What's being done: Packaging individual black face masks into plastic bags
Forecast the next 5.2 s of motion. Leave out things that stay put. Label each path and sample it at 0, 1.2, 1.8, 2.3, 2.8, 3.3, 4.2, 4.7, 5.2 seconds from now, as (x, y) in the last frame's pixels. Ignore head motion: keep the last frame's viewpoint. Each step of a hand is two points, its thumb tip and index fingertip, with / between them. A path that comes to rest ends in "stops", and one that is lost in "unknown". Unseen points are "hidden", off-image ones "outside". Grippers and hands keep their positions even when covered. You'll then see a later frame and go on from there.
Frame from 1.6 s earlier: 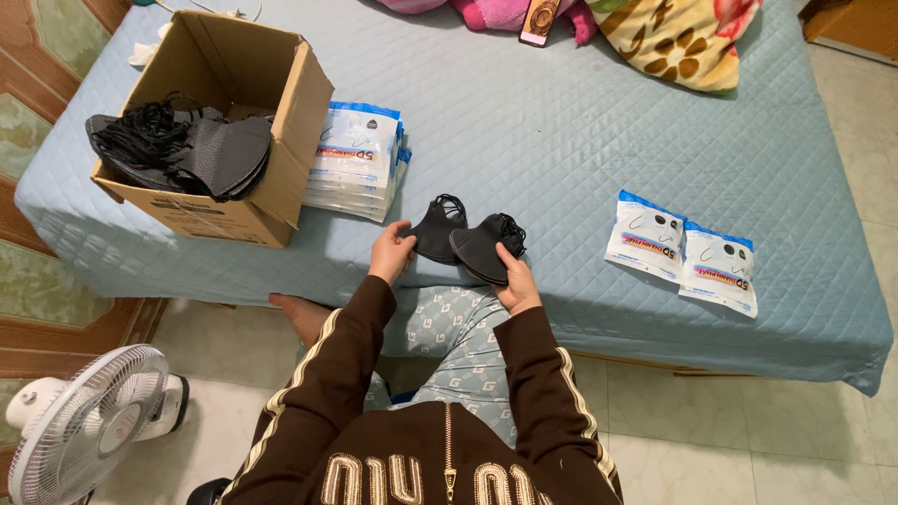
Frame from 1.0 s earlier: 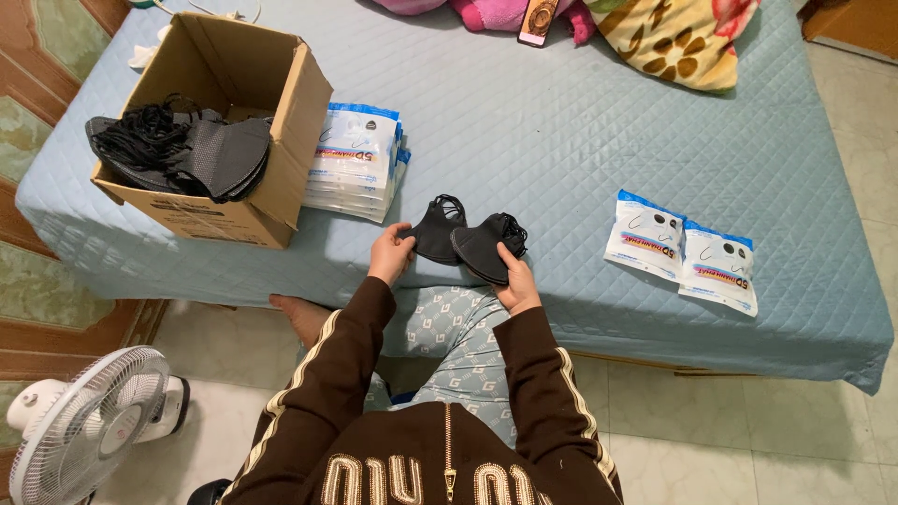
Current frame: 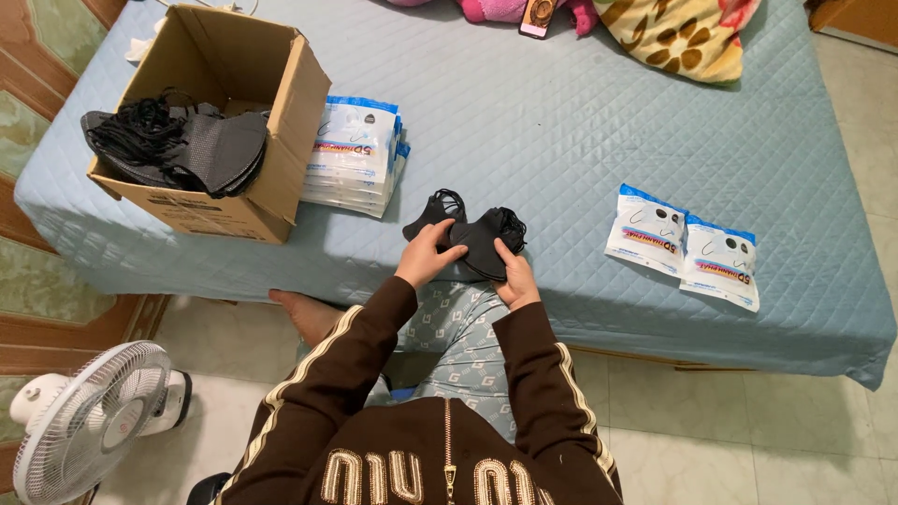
stack of black face masks: (488, 244) (500, 245) (508, 236) (502, 237) (498, 236) (496, 236) stops
black face mask: (480, 244) (460, 232) (440, 226) stops
left hand: (464, 247)/(452, 221) (435, 229)/(434, 226) (413, 229)/(410, 222) (413, 232)/(411, 220) (413, 234)/(410, 222) (409, 234)/(408, 219) (410, 231)/(410, 219) (422, 228)/(423, 216) (452, 239)/(445, 216)
right hand: (493, 240)/(489, 240) (497, 239)/(493, 237) (521, 232)/(516, 230) (515, 232)/(510, 229) (512, 233)/(506, 230) (510, 232)/(503, 230) (507, 231)/(499, 232) (499, 235)/(494, 234) (497, 239)/(492, 237)

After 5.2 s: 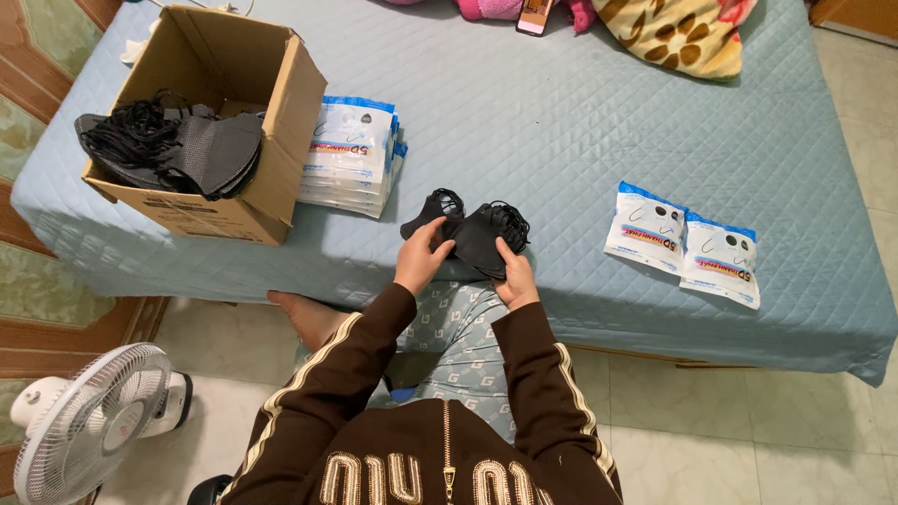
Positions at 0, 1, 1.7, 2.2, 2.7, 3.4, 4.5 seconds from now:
stack of black face masks: (490, 240) (514, 237) (508, 237) (502, 237) stops
black face mask: (481, 241) (441, 218) stops
left hand: (451, 240)/(443, 216) (411, 223)/(410, 218) (410, 231)/(407, 222) stops
right hand: (496, 239)/(491, 237) (523, 231)/(520, 229) (516, 228)/(512, 227) (510, 231)/(507, 229) stops

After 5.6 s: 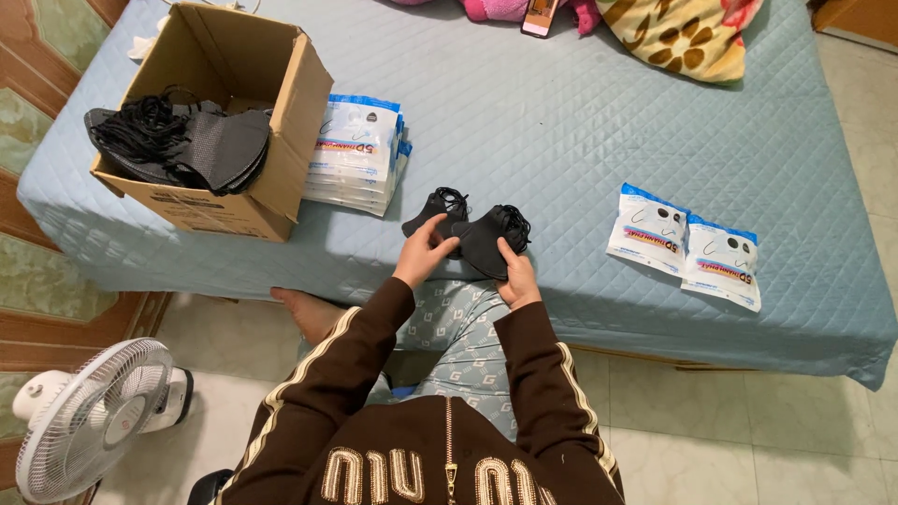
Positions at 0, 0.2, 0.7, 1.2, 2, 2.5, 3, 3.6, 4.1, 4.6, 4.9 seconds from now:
stack of black face masks: (490, 241) (489, 242) (492, 246) (505, 243) (509, 238) (505, 238) stops
black face mask: (483, 243) (482, 243) (482, 240) (456, 226) (441, 227) stops
left hand: (458, 240)/(447, 215) (463, 244)/(452, 221) (454, 240)/(454, 236) (429, 223)/(429, 219) (414, 231)/(411, 219) stops
right hand: (497, 239)/(492, 237) (494, 239)/(490, 237) (493, 239)/(490, 236) (509, 235)/(505, 230) (520, 228)/(513, 229) (517, 232)/(511, 230) stops

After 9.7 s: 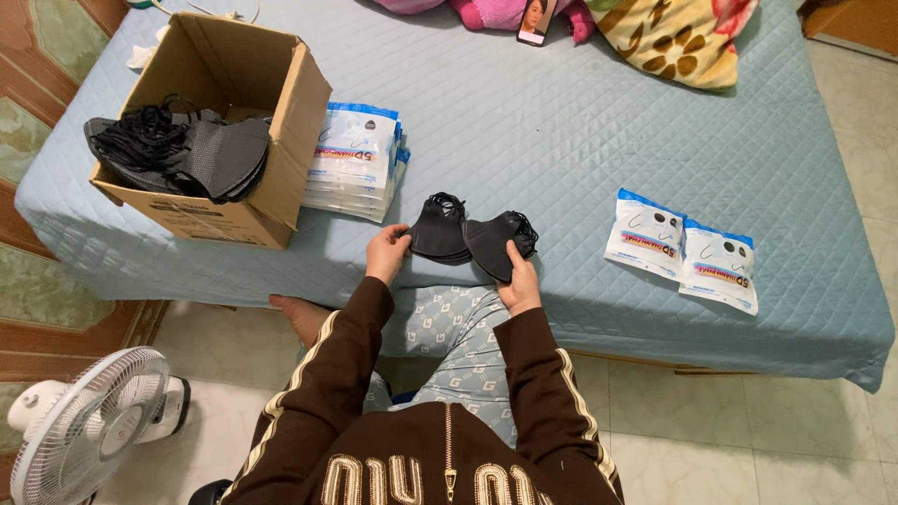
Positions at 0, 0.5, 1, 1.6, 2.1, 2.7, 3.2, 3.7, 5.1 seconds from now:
black face mask: hidden hidden (480, 250) (477, 247) (463, 244) (440, 214) (438, 230) stops
left hand: (410, 237)/(408, 228) (404, 233)/(400, 222) (459, 246)/(450, 227) (457, 246)/(453, 237) (435, 235)/(435, 230) (410, 217)/(408, 214) (407, 233)/(405, 223) stops

